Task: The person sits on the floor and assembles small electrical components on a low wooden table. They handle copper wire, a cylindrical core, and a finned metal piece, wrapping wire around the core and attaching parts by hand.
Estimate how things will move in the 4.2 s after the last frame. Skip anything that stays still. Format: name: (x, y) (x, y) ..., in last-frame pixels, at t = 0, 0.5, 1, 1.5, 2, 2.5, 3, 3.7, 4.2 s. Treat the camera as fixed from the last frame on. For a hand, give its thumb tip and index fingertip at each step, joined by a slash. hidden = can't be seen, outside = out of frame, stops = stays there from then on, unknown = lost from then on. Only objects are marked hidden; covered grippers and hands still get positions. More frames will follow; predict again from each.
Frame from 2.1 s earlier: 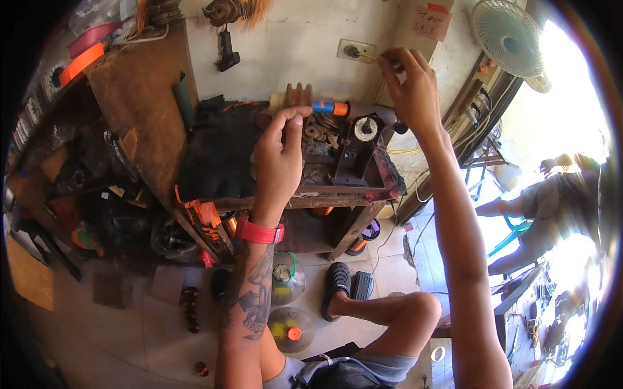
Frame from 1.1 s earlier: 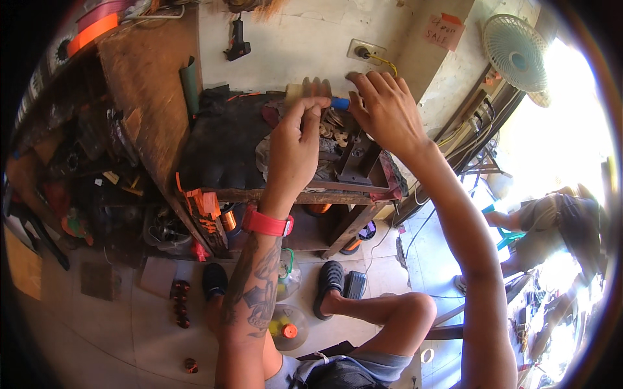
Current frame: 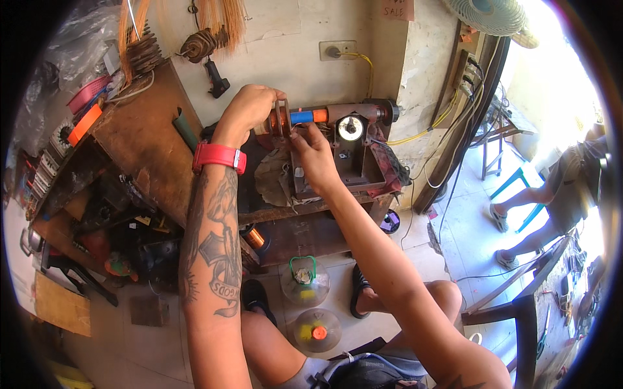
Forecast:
copper wire coil with orange tie: hidden hidden hidden hidden hidden hidden (268, 111) (275, 117) (279, 118)
left hand: (273, 95)/(281, 97) (292, 185)/(306, 182) (298, 202)/(296, 198) (284, 117)/(278, 100) (313, 134)/(333, 115) (298, 129)/(298, 123) (240, 106)/(238, 109) (245, 124)/(245, 122) (251, 120)/(251, 120)
right hand: (293, 133)/(290, 119) (288, 103)/(287, 100) (294, 160)/(296, 165) (280, 177)/(283, 175) (281, 187)/(285, 181) (281, 189)/(284, 184) (292, 197)/(295, 193) (394, 187)/(395, 191) (398, 157)/(395, 154)

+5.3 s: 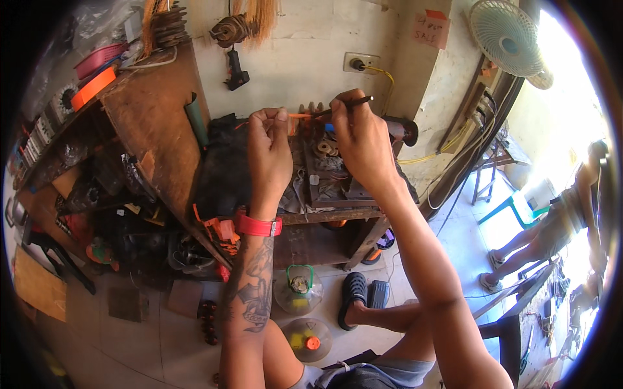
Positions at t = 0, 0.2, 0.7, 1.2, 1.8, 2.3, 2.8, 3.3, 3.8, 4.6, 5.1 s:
thin dark metal tool: (346, 105) (345, 97) (366, 101) hidden hidden hidden (330, 105) (332, 130) (325, 129) (324, 126) (331, 125)
left hand: (282, 109)/(280, 113) (283, 110)/(281, 113) (308, 141)/(263, 101) (287, 129)/(280, 132) (249, 135)/(248, 125) (275, 122)/(278, 119) (246, 95)/(245, 95) (312, 74)/(306, 73) (272, 126)/(275, 117) (293, 118)/(287, 115) (294, 120)/(287, 118)
right hand: (334, 105)/(341, 102) (333, 97)/(338, 99) (375, 116)/(367, 104) (312, 174)/(310, 154) (302, 146)/(301, 129) (317, 135)/(310, 126) (313, 124)/(316, 100) (310, 143)/(312, 117) (314, 142)/(306, 122) (314, 144)/(306, 122) (313, 141)/(315, 117)

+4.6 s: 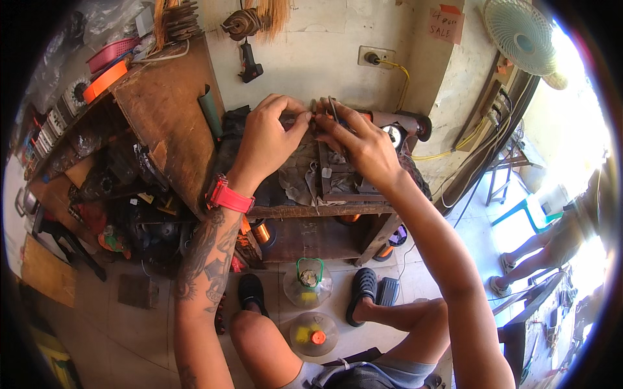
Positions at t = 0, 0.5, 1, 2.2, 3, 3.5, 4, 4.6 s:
thin dark metal tool: (337, 123) (343, 122) (373, 127) (347, 126) (437, 207) (406, 211) hidden hidden
left hand: (305, 115)/(299, 111) (306, 116)/(300, 114) (308, 114)/(302, 112) (308, 114)/(303, 109) (303, 121)/(302, 115) (292, 131)/(291, 108) (298, 126)/(289, 121) (271, 93)/(266, 108)
right hand: (326, 141)/(318, 118) (325, 137)/(328, 113) (350, 123)/(347, 106) (329, 125)/(336, 114) (444, 203)/(438, 201) (408, 215)/(403, 215) (405, 199)/(407, 209) (427, 152)/(431, 151)

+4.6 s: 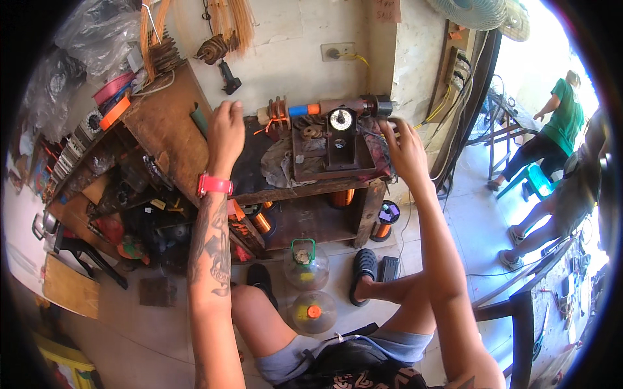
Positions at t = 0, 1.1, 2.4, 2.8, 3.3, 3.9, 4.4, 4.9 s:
cream cylindrical nut: (263, 116) (264, 116) (260, 117) (258, 116) (257, 117) (255, 118) (252, 118) (237, 162)
left hand: (241, 102)/(242, 114) (252, 108)/(263, 105) (230, 108)/(244, 111) (231, 104)/(244, 109) (227, 106)/(249, 121) (223, 106)/(249, 123) (236, 113)/(250, 131) (249, 150)/(238, 140)
right hand: (383, 126)/(393, 125) (278, 134)/(273, 101) (278, 133)/(267, 92) (276, 132)/(265, 87) (275, 130)/(261, 85) (277, 132)/(263, 82) stops

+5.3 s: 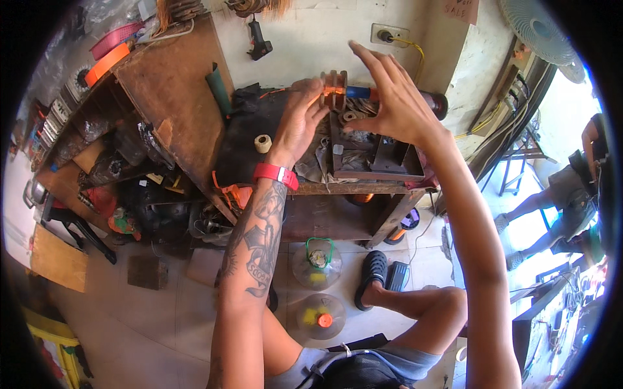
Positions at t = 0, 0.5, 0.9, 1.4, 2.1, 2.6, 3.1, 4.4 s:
brown finned coil former: (334, 90) (240, 120) (285, 146) (296, 131) (271, 144) (279, 157) (277, 158) (271, 154)
copper wire coil with orange tie: (333, 90) (236, 120) (289, 142) (300, 130) (287, 145) (277, 156) (276, 157) (288, 154)
left hand: (315, 84)/(319, 83) (224, 107)/(243, 105) (250, 134)/(254, 145) (261, 128)/(273, 140) (285, 135)/(273, 134) (277, 141)/(275, 135) (275, 139)/(275, 137) (269, 138)/(271, 135)
right hand: (346, 114)/(348, 42) (256, 140)/(249, 97) (272, 149)/(294, 132) (301, 123)/(305, 123) (301, 159)/(300, 125) (284, 169)/(275, 130) (286, 165)/(280, 130) (307, 155)/(317, 122)

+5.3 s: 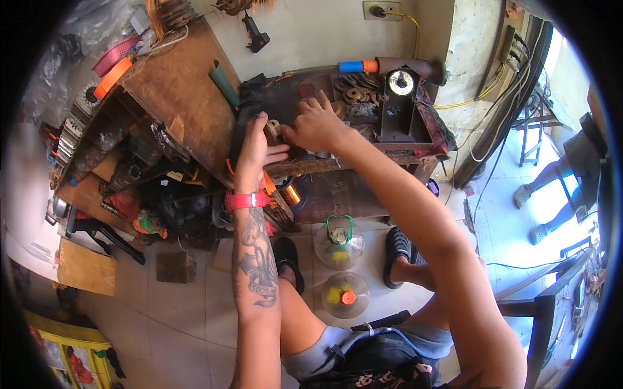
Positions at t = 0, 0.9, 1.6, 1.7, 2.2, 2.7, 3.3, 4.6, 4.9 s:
brown finned coil former: (270, 134) (257, 141) (257, 141) (257, 141) (257, 141) (257, 141) (257, 141) (251, 123) (291, 173)
copper wire coil with orange tie: hidden (323, 155) (190, 298) (213, 316) (264, 350) hidden hidden hidden hidden
brown former end disc: hidden hidden (307, 137) (307, 137) (307, 137) (307, 137) (322, 110) hidden (283, 157)
left hand: (266, 111)/(261, 116) (301, 137)/(302, 135) (188, 301)/(190, 293) (209, 325)/(209, 319) (272, 352)/(271, 350) (260, 349)/(260, 348) (337, 106)/(309, 105) (267, 115)/(253, 109) (248, 136)/(286, 136)
right hand: (284, 134)/(298, 125) (313, 134)/(320, 140) (415, 209)/(414, 202) (423, 216)/(421, 210) (397, 209)/(396, 207) (365, 220)/(365, 211) (361, 238)/(360, 229) (363, 234)/(363, 224) (350, 216)/(355, 195)

